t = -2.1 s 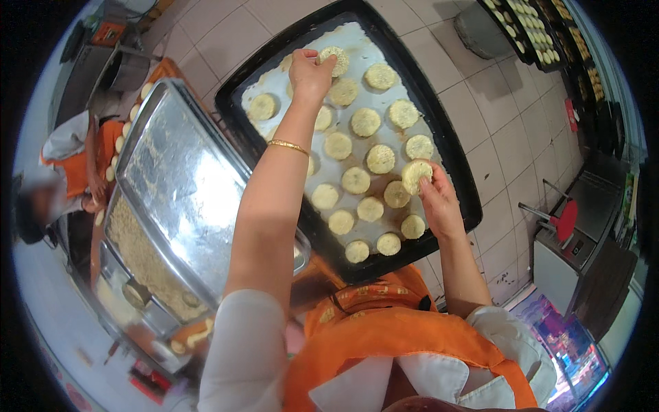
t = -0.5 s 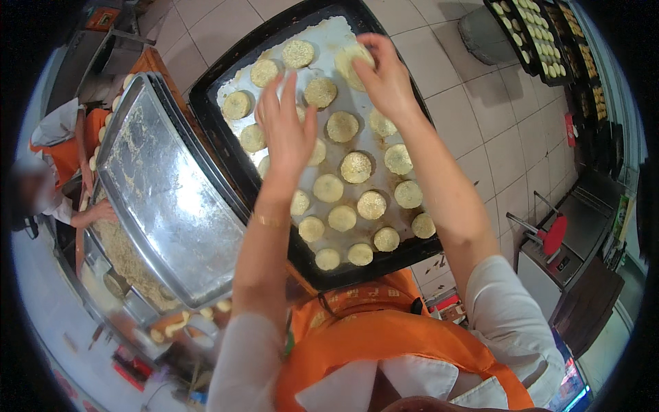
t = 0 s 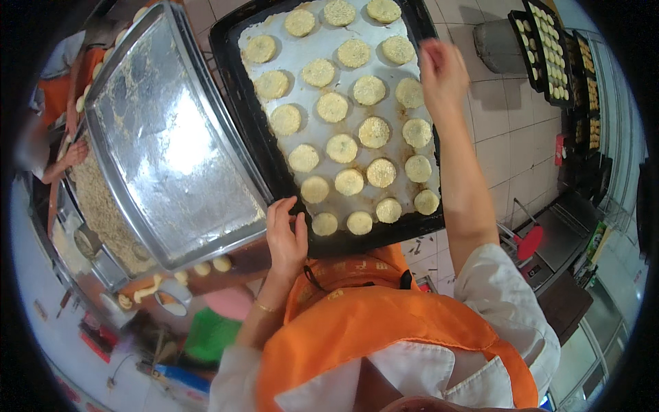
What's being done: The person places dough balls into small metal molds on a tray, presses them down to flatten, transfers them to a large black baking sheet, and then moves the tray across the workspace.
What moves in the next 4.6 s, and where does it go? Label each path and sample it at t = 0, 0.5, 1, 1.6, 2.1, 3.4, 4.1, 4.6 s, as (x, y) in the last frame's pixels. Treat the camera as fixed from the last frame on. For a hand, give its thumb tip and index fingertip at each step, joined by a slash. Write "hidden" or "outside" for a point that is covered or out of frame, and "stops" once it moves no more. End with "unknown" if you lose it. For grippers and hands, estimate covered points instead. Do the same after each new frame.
black baking sheet of sesame pastries: (340, 118) (347, 112) (347, 102) (341, 109) (379, 138) (561, 65) (556, 50) (556, 50)
left hand: (300, 215)/(294, 198) (306, 232)/(296, 225) (303, 214)/(281, 211) (286, 219)/(279, 212) (300, 274)/(288, 267) (540, 21)/(535, 18) (517, 7)/(513, 5) (400, 36)/(394, 37)
right hand: (421, 54)/(425, 45) (456, 161)/(463, 161) (445, 143)/(456, 140) (437, 143)/(442, 139) (481, 148)/(480, 138) (566, 112)/(565, 113) (541, 104)/(538, 103) (550, 77)/(547, 77)

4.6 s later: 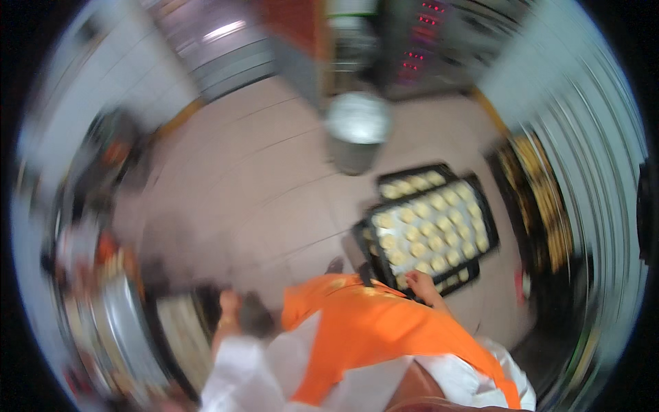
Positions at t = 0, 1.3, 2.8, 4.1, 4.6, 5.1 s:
empty floury steel tray: (126, 330) (126, 330) (126, 330) (135, 335) (124, 341) (101, 335)
left hand: (239, 295)/(238, 295) outside outside (140, 373)/(142, 374) (114, 378)/(113, 373) (111, 410)/(94, 391)
right hand: (407, 278)/(407, 278) (320, 329)/(320, 323) (175, 348)/(179, 344) (185, 360)/(191, 360) (167, 361)/(169, 352) (152, 368)/(155, 364)

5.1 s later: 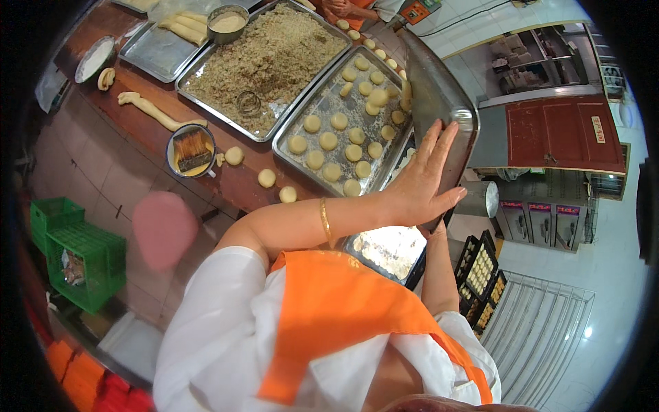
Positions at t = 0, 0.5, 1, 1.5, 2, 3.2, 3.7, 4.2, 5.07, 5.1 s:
empty floury steel tray: (438, 113) (444, 143) (458, 159) (462, 165) (387, 111) (144, 20) (158, 30) (172, 27) (216, 25) (216, 25)
plain dough round: (346, 90) (346, 90) (346, 90) (346, 90) (346, 90) (346, 90) (346, 90) (346, 90) (365, 85) (367, 89)
left hand: (458, 193)/(450, 125) (402, 94)/(415, 93) (392, 96)/(402, 101) (385, 86)/(390, 92) (351, 244)/(363, 229) (130, 59)/(135, 58) (139, 66)/(145, 67) (183, 75)/(182, 74) (332, 89)/(331, 82) (332, 91)/(333, 84)
right hand: (425, 195)/(419, 193) (417, 218)/(408, 215) (427, 234)/(402, 227) (434, 246)/(401, 238) (415, 215)/(421, 203) (368, 216)/(362, 212) (353, 233)/(348, 232) (346, 235)/(341, 233) (370, 255)/(366, 252) (370, 255)/(366, 252)

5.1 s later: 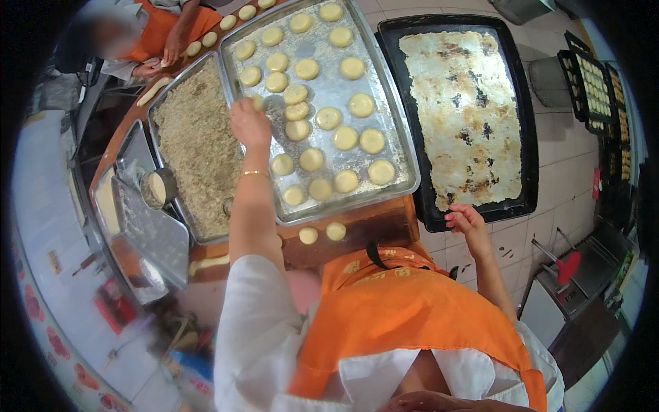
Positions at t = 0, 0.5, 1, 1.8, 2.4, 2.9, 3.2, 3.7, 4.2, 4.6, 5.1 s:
plain dough round: (254, 104) (266, 119) (266, 119) (266, 119) (266, 119) (266, 119) (266, 119) (260, 114) stops
plain dough round: (295, 94) (296, 93) (333, 95) (333, 95) (333, 95) (333, 95) (333, 95) (333, 95) (333, 95) (333, 95) (323, 92)
plain dough round: (298, 129) (298, 129) (298, 129) (298, 129) (298, 128) (294, 132) (291, 134) (287, 138) stops
left hand: (261, 109)/(253, 104) (295, 95)/(280, 97) (314, 107)/(307, 91) (296, 97)/(292, 98) (296, 122)/(284, 118) (297, 121)/(279, 111) (308, 110)/(308, 95) (268, 114)/(263, 106) (296, 112)/(285, 98) (334, 123)/(322, 110) (334, 97)/(324, 79)
right hand: (456, 213)/(452, 208) (444, 214)/(438, 209) (447, 216)/(442, 212) (444, 212)/(438, 209) (442, 213)/(437, 210) (439, 209)/(434, 207) (439, 212)/(434, 209) (439, 210)/(434, 208) stops

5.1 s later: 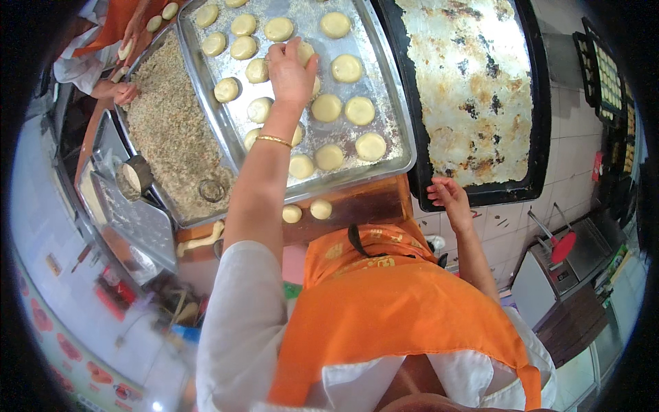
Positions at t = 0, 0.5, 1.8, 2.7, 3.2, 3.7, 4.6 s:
left hand: (316, 58)/(303, 38) (291, 17)/outside (272, 231)/(266, 222) (221, 176)/(207, 171) (213, 183)/(210, 185) (259, 160)/(237, 144) (328, 102)/(316, 68)
right hand: (438, 183)/(433, 180) (439, 183)/(433, 180) (350, 207)/(348, 201) (340, 215)/(338, 209) (342, 184)/(341, 179) (357, 130)/(378, 100) (329, 99)/(331, 58)

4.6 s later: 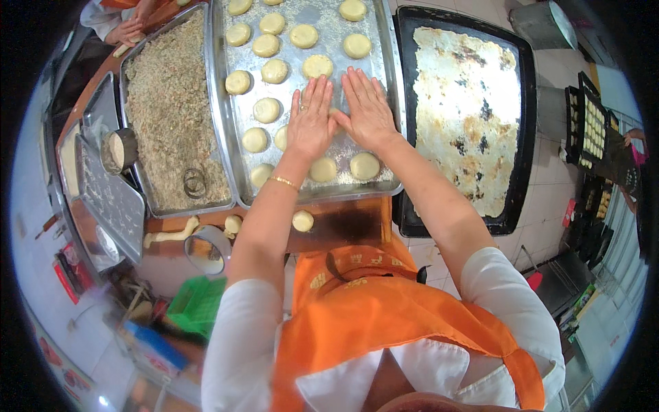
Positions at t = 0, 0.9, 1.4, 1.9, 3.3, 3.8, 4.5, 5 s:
plain dough round: (238, 82) (238, 82) (238, 82) (245, 81) (421, 203) (428, 207) stops
plain dough round: hidden hidden hidden (360, 87) (447, 206) (452, 209) stops
plain dough round: (364, 166) (364, 166) (364, 166) (364, 166) (364, 166) (364, 166) (363, 163) (350, 160)
left hand: (332, 117)/(330, 82) (302, 51)/(277, 29) (301, 43)/(280, 20) (253, 98)/(253, 69) (414, 204)/(414, 187) (396, 217)/(401, 198) (329, 172)/(334, 149) (327, 171)/(325, 148)
right hand: (335, 113)/(346, 75) (334, 64)/(345, 34) unknown

